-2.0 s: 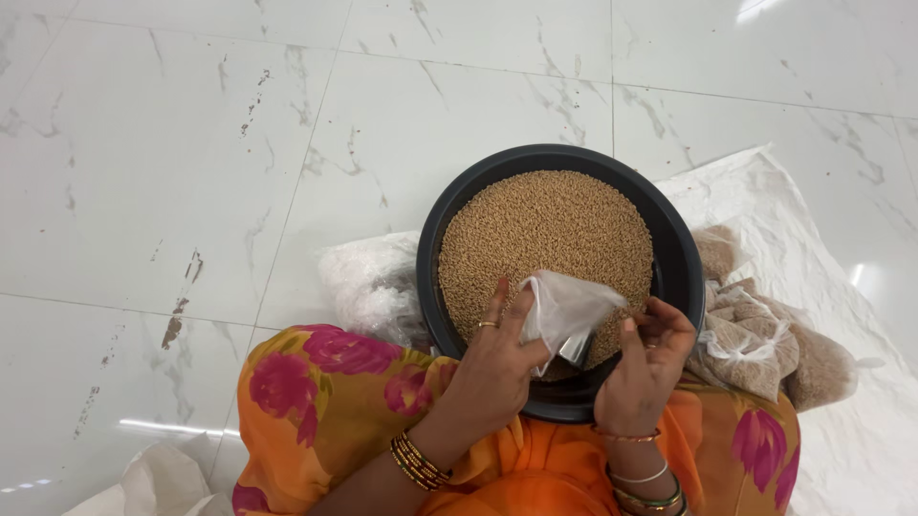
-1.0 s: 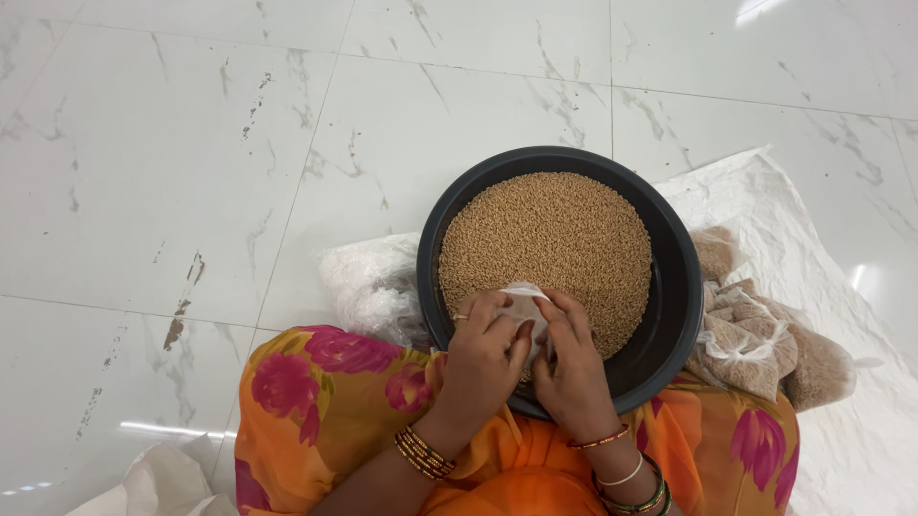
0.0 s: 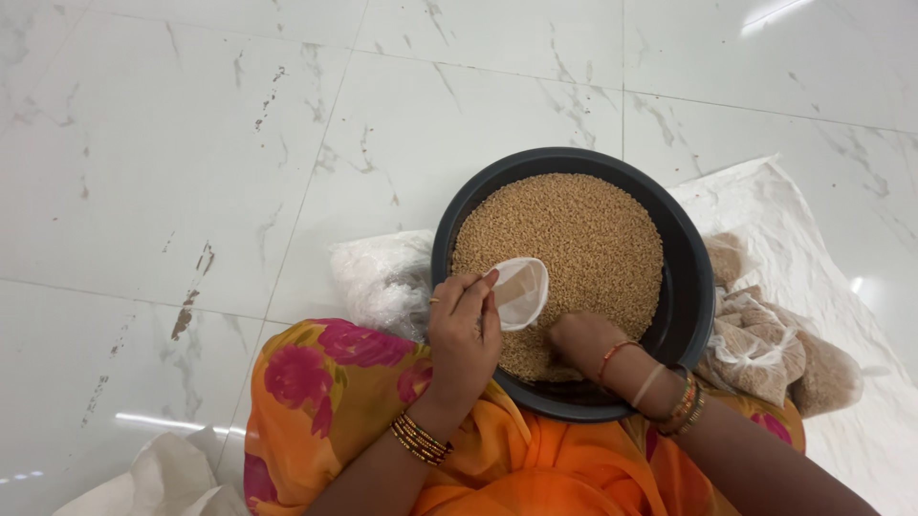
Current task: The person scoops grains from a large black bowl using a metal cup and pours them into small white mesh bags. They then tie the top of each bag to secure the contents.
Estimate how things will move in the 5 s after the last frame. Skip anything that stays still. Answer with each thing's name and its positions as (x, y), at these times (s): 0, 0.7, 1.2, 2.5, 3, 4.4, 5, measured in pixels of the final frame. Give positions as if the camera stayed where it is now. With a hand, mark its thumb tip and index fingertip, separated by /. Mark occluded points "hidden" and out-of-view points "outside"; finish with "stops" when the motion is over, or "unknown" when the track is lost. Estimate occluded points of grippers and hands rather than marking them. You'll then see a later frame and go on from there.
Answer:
small steel cup: (584, 335) (587, 315) (567, 314) (565, 328) (563, 305) (570, 356) (570, 356)
small white mesh bag: (518, 294) (525, 286) (544, 312) (517, 290) (526, 301) (539, 305) (574, 335)
left hand: (490, 295)/(492, 274) (503, 292)/(504, 256) (528, 318)/(543, 280) (503, 301)/(494, 254) (508, 313)/(516, 267) (504, 317)/(517, 302) (548, 337)/(540, 330)
right hand: (561, 354)/(556, 347) (591, 349)/(606, 333) (561, 338)/(564, 292) (581, 354)/(586, 343) (565, 337)/(571, 285) (568, 323)/(564, 307) (607, 308)/(607, 323)

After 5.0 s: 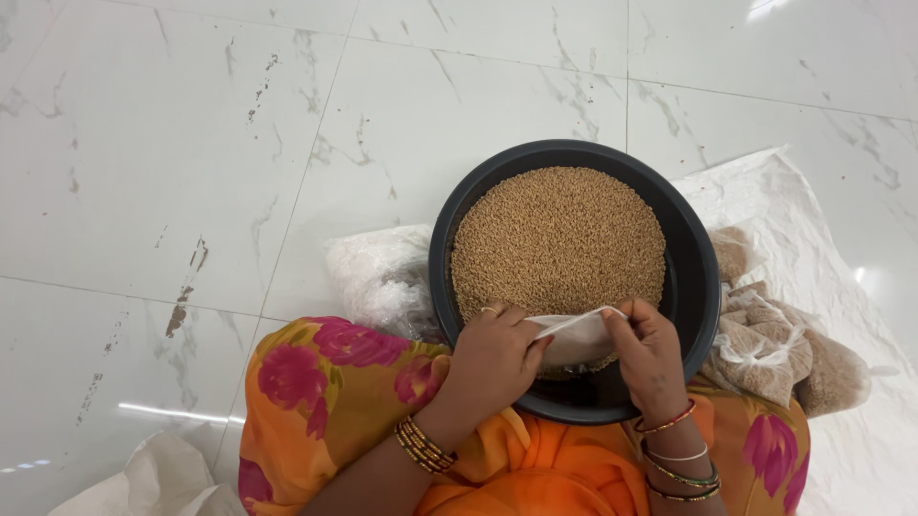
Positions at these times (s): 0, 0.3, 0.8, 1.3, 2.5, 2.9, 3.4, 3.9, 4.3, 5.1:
small white mesh bag: (574, 338) (570, 343) (560, 334) (572, 355) (563, 344) (557, 339) (562, 375) (546, 377) (545, 384) (574, 382)
left hand: (548, 342)/(540, 334) (548, 340)/(543, 338) (525, 320)/(525, 312) (510, 337)/(539, 328) (526, 332)/(525, 327) (551, 364)/(561, 349) (546, 349)/(545, 337) (543, 341)/(538, 335) (546, 330)/(542, 324) (553, 363)/(556, 346)
right hand: (608, 311)/(608, 326) (601, 313)/(605, 325) (587, 325)/(606, 330) (608, 331)/(612, 335) (598, 321)/(592, 331) (569, 335)/(568, 342) (555, 367)/(576, 367) (554, 362)/(573, 363) (547, 364)/(550, 347) (576, 345)/(565, 364)

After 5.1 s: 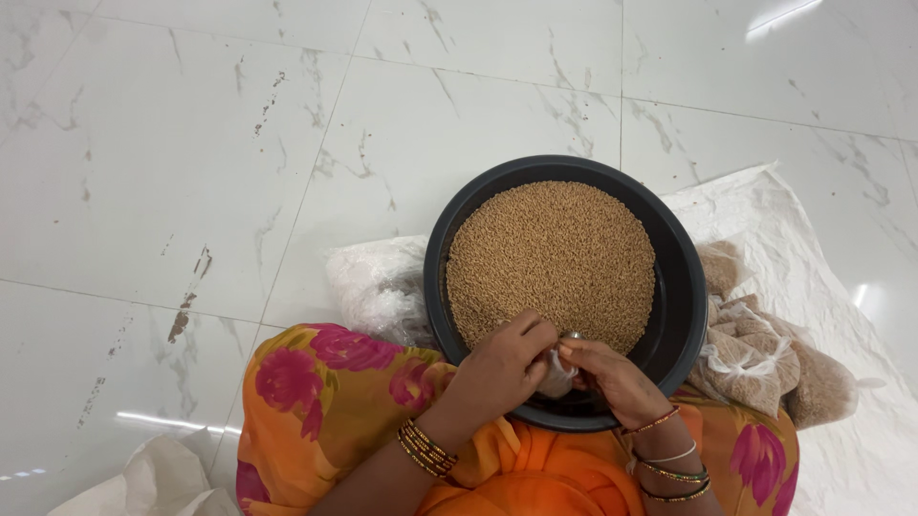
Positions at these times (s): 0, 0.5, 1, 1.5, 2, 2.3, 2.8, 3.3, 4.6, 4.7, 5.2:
small white mesh bag: (556, 371) (546, 344) (541, 325) (601, 312) (743, 324) (750, 340) stops
small white mesh bag: hidden hidden hidden hidden hidden hidden hidden (522, 415) (583, 301) (577, 309) (581, 310)
left hand: (545, 360)/(547, 344) (540, 344)/(545, 334) (512, 310)/(508, 310) (456, 348)/(447, 359) (450, 383)/(447, 361) (450, 386)/(451, 381) (491, 395)/(485, 373) (502, 426)/(505, 428) (579, 304)/(567, 300) (577, 300)/(562, 305) (550, 279)/(542, 301)
right hand: (569, 345)/(558, 364) (562, 341)/(557, 346) (567, 337)/(569, 342) (671, 313)/(661, 311) (742, 321)/(745, 326) (719, 317)/(729, 323) (644, 319)/(657, 310) (547, 333)/(545, 326) (573, 333)/(612, 285) (577, 322)/(592, 297) (606, 320)/(635, 289)

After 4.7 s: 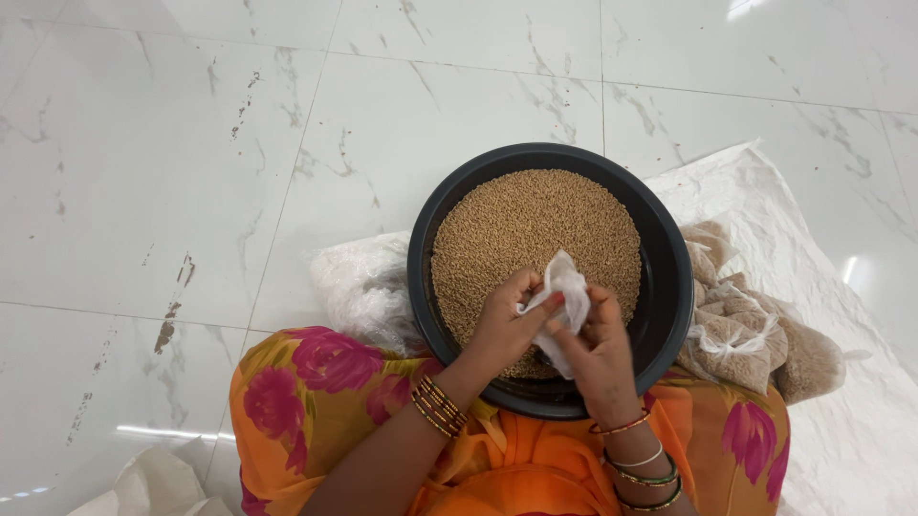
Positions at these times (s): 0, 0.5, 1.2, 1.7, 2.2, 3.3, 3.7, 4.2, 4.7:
small steel cup: (555, 355) (555, 355) (555, 355) (555, 355) (555, 355) (555, 355) (552, 344) (539, 350) (528, 354)
small white mesh bag: (561, 305) (565, 307) (551, 293) (547, 286) (567, 287) (557, 322) (507, 286) (491, 272) (491, 269)
left hand: (561, 297)/(546, 302) (531, 277)/(525, 299) (511, 268)/(504, 264) (550, 294)/(548, 300) (544, 293)/(534, 283) (546, 326)/(535, 309) (486, 291)/(494, 278) (478, 282)/(478, 250) (474, 285)/(476, 248)
right hand: (562, 319)/(576, 293) (590, 316)/(618, 283) (604, 309)/(616, 295) (539, 332)/(557, 309) (599, 309)/(597, 304) (587, 328)/(576, 311) (570, 331)/(557, 305) (561, 356)/(546, 354) (532, 364)/(530, 353)

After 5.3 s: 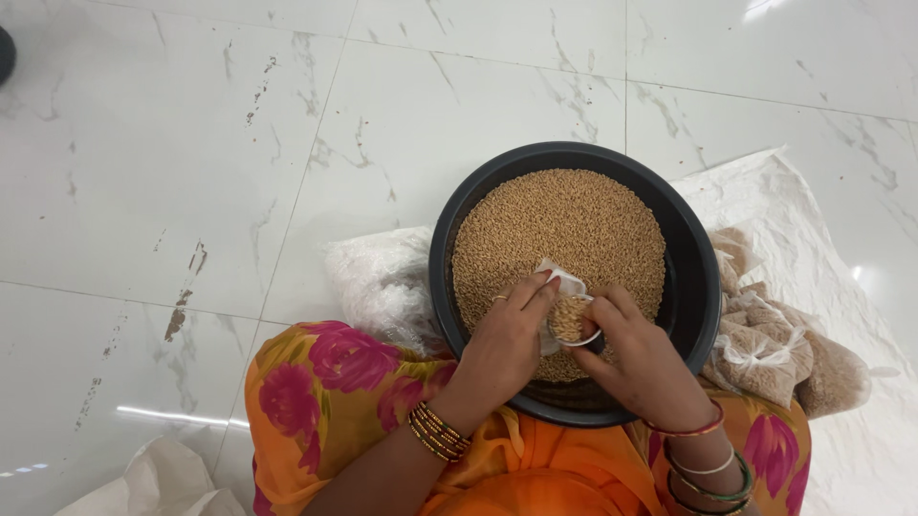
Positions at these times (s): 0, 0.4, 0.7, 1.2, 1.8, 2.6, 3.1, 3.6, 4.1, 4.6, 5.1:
small steel cup: (575, 321) (551, 310) (580, 315) (571, 312) (561, 308) (582, 308) (596, 308) (595, 331) (595, 356) stops
small white mesh bag: (558, 298) (545, 306) (542, 302) (534, 298) (523, 278) (543, 306) (545, 309) (554, 320) (579, 306) (564, 320) (573, 331)
left hand: (532, 326)/(555, 281) (525, 319)/(544, 272) (516, 322)/(532, 274) (509, 317)/(520, 269) (506, 297)/(501, 250) (520, 322)/(540, 275) (512, 327)/(537, 278) (525, 326)/(538, 320) (561, 349)/(538, 330) (536, 312)/(526, 313) (553, 335)/(563, 342)
right hand: (575, 354)/(589, 324) (560, 325)/(553, 282) (587, 339)/(581, 292) (557, 363)/(545, 351) (566, 337)/(567, 323) (567, 325)/(557, 304) (606, 324)/(588, 287) (573, 329)/(557, 302) (600, 304)/(596, 277) (589, 320)/(594, 334) (588, 318)/(591, 324)

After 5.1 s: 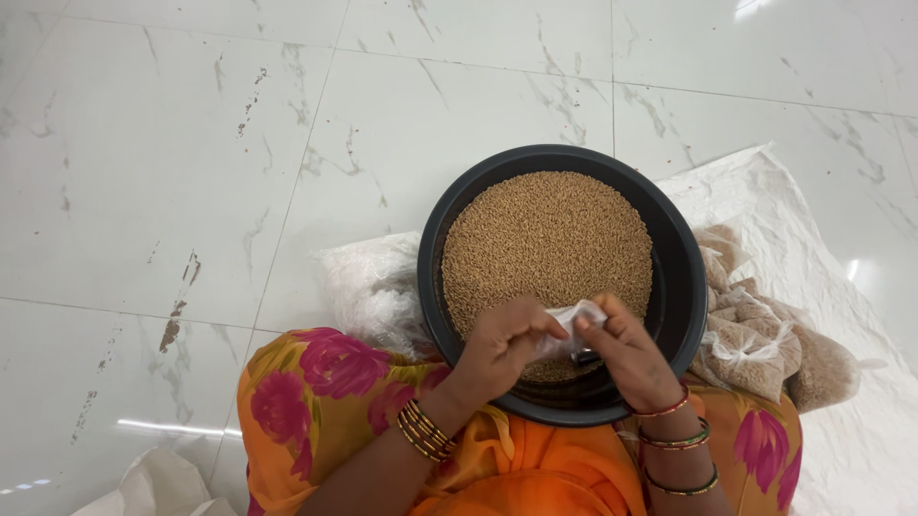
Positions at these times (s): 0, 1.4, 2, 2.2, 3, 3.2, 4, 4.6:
small white mesh bag: (567, 330) (547, 316) (567, 315) (559, 356) (550, 345) (547, 350) (559, 347) (545, 323)
left hand: (546, 334)/(556, 340) (516, 299)/(535, 282) (555, 352)/(562, 346) (550, 339)/(554, 326) (547, 318)/(542, 314) (546, 319)/(554, 303) (548, 338)/(552, 307) (531, 308)/(532, 299)
right hand: (582, 317)/(585, 322) (578, 322)/(570, 314) (583, 316)/(583, 321) (569, 335)/(577, 340) (554, 343)/(558, 324) (554, 337)/(558, 321) (580, 324)/(560, 324) (573, 324)/(569, 322)

